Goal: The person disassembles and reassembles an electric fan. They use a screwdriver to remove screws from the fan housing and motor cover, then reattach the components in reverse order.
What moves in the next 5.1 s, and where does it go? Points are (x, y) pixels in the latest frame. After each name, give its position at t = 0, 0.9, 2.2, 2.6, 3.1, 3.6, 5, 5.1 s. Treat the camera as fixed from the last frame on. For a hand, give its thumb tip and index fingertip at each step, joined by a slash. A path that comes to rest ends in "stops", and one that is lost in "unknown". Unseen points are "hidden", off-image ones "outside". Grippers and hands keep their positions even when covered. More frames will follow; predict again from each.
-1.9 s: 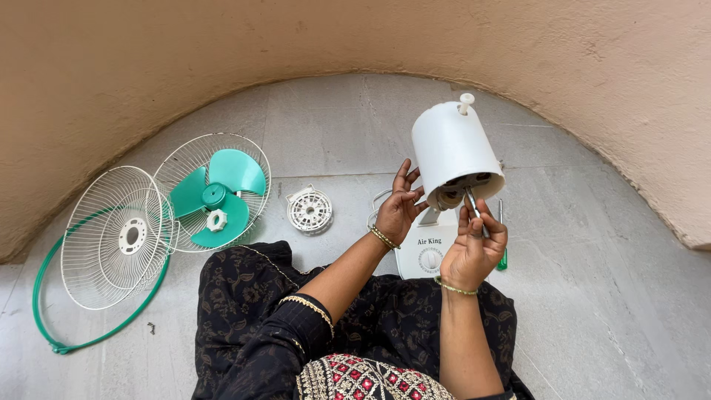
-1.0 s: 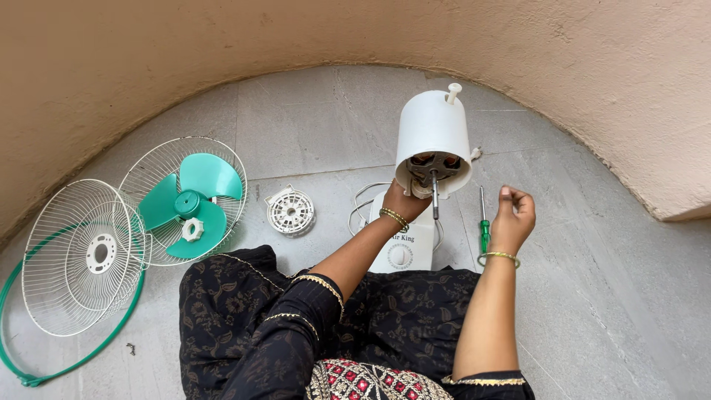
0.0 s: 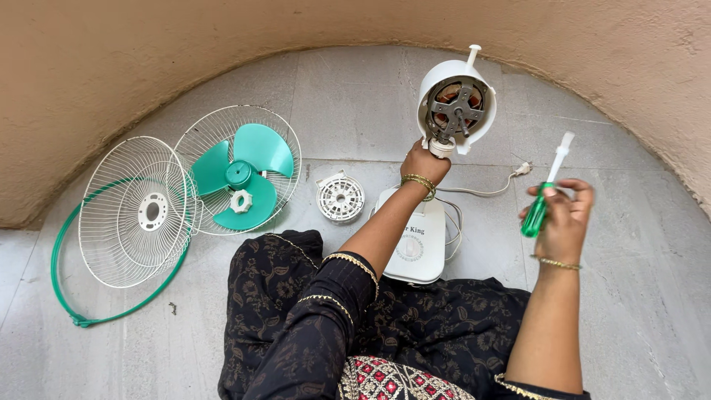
green-handled screwdriver: (547, 189) (455, 190) (435, 167) (421, 169) (423, 173) (430, 176) (436, 140) (438, 138)
left hand: (444, 160)/(431, 144) (443, 159)/(425, 146) (447, 166)/(430, 156) (438, 163)/(421, 150) (432, 164)/(420, 149) (445, 169)/(418, 152) (453, 151)/(440, 149) (457, 151)/(441, 150)
right hand: (548, 193)/(556, 187) (446, 187)/(462, 180) (431, 167)/(448, 169) (417, 170)/(433, 165) (418, 174)/(430, 169) (424, 182)/(431, 172) (433, 147)/(443, 135) (437, 144)/(448, 134)

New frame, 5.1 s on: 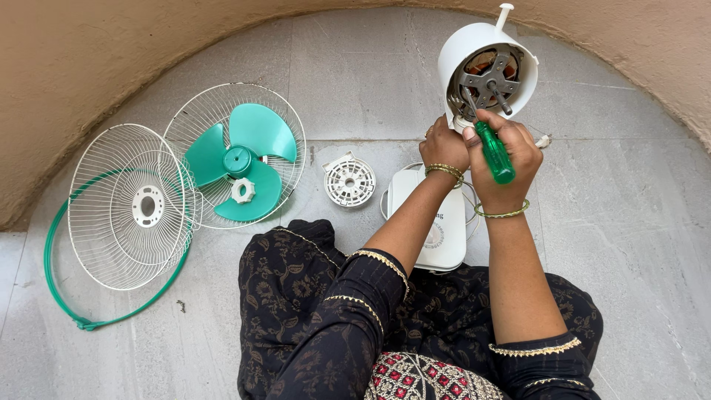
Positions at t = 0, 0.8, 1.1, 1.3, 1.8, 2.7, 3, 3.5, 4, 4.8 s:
white fan body with motor and base: (464, 122) (469, 127) (470, 124) (473, 123) (472, 122) (470, 126) (478, 122) (485, 125) (477, 130) (481, 124)
green-handled screwdriver: (483, 133) (481, 156) (466, 150) (452, 143) (465, 149) (466, 161) (443, 144) (470, 146) (495, 148) (463, 144)
left hand: (474, 129)/(455, 127) (469, 138)/(457, 130) (466, 133)/(445, 121) (476, 146)/(465, 139) (465, 135)/(447, 120) (462, 140)/(457, 140) (483, 148)/(496, 147) (476, 131)/(460, 118) (486, 145)/(463, 136) (473, 137)/(465, 131)
right hand: (464, 130)/(479, 117) (466, 154)/(479, 141) (455, 147)/(464, 134) (444, 140)/(452, 124) (453, 151)/(456, 131) (461, 160)/(458, 143) (431, 150)/(434, 136) (461, 148)/(459, 132) (479, 148)/(488, 137) (457, 139)/(455, 129)

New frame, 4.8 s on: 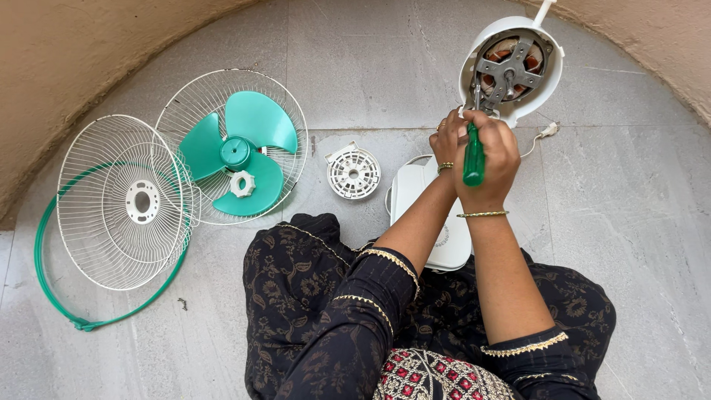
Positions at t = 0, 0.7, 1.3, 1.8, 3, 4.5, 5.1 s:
white fan body with motor and base: (484, 111) (481, 129) (482, 132) (477, 139) (446, 172) (431, 173) (428, 175)
green-handled screwdriver: (474, 133) (470, 173) (551, 267) (629, 213) (501, 109) (467, 138) (465, 121)
left hand: (476, 124)/(467, 118) (481, 145)/(467, 140) (485, 146)/(473, 131) (483, 147)/(477, 135) (440, 202)/(450, 174) (413, 192)/(421, 167) (414, 192)/(420, 165)
right hand: (468, 128)/(467, 117) (461, 169)/(459, 157) (534, 264)/(547, 254) (633, 219)/(629, 204) (462, 111)/(446, 122) (443, 136)/(456, 125) (441, 131)/(451, 113)

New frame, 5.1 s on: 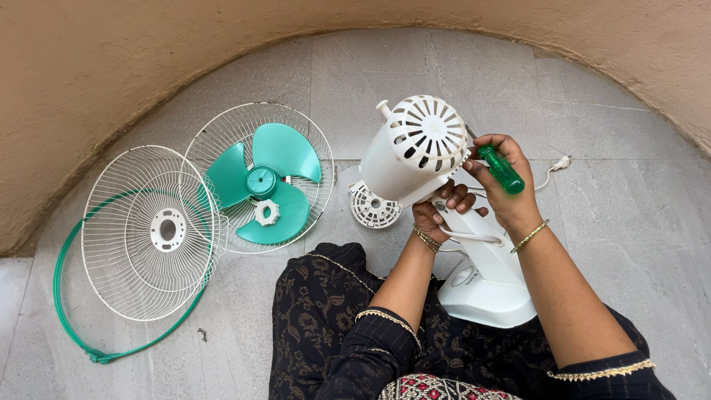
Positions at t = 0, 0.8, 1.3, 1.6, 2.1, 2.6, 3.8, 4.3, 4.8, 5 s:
white fan body with motor and base: (450, 206) (448, 210) (445, 209) (447, 208) (446, 205) (447, 197) (430, 189) (416, 194) (405, 196) (407, 194)
green-handled screwdriver: (489, 156) (475, 169) (469, 163) (482, 152) (517, 164) (549, 237) (557, 211) (561, 225) stops
left hand: (435, 222)/(442, 196) (433, 220)/(438, 194) (432, 218)/(438, 191) (434, 219)/(441, 191) (434, 217)/(441, 190) (441, 212)/(443, 181) (428, 195)/(409, 165) (415, 203)/(384, 174) (400, 205)/(369, 180) (401, 204)/(372, 179)
right hand: (464, 164)/(475, 147) (458, 170)/(462, 156) (455, 173)/(459, 159) (462, 152)/(472, 140) (487, 173)/(508, 159) (520, 244)/(541, 232) (521, 220)/(535, 197) (572, 216)/(570, 223) (405, 271)/(400, 262) (401, 268)/(402, 260)

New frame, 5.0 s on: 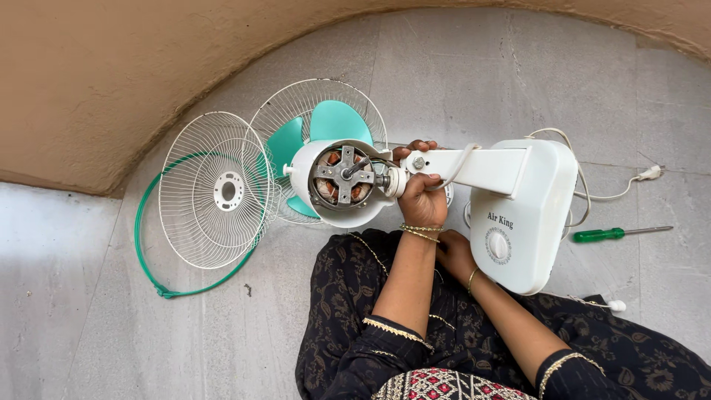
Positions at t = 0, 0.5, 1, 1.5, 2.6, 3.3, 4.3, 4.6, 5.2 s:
white fan body with motor and base: (442, 172) (460, 169) (468, 164) (479, 174) (477, 195) (481, 198) (494, 206) (496, 204) (497, 201)
round white slotted motor cover: (448, 193) (488, 243) (542, 309) (616, 256) stops
left hand: (435, 182)/(408, 153) (449, 180)/(426, 150) (446, 166)/(424, 139) (459, 175)/(443, 145) (453, 184)/(437, 163) (390, 160)/(348, 146) (397, 181)/(368, 154) (397, 191)/(370, 154) (398, 186)/(365, 153)
right hand: (433, 248)/(435, 241) (412, 224)/(416, 226) (561, 325)/(549, 311) (622, 271)/(633, 287) (532, 268)/(554, 251) (547, 255)/(585, 222) (574, 180)/(585, 195) (574, 168)/(572, 174) (584, 141)/(586, 160)

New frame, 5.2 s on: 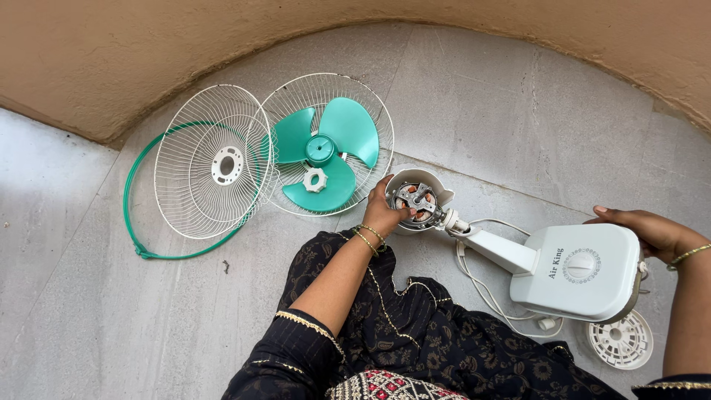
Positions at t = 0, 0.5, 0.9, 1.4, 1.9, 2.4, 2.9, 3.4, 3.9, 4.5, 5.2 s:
white fan body with motor and base: (505, 250) (515, 240) stops
round white slotted motor cover: (618, 338) (618, 338) (618, 338) (618, 338) (618, 338) (618, 338) (617, 314) (590, 281) (439, 243) (458, 180) (444, 179)
left hand: (414, 214)/(390, 176) (383, 203)/(380, 190) (253, 260)/(218, 256) (263, 261)/(234, 251) (261, 263)/(230, 253) (256, 246)/(211, 238) (381, 182)/(327, 138) (490, 309)/(497, 262) (418, 238)/(421, 219) (425, 165)/(427, 154) (415, 171)/(414, 164)
right hand: (596, 213)/(594, 231) (478, 218)/(468, 212) (269, 247)/(267, 240) (254, 249)/(262, 241) (362, 243)/(367, 246) (683, 326)/(683, 327) (622, 327)/(620, 329) (610, 298)/(627, 301) (437, 295)/(445, 278) (489, 198)/(484, 197) (471, 194)/(471, 191)

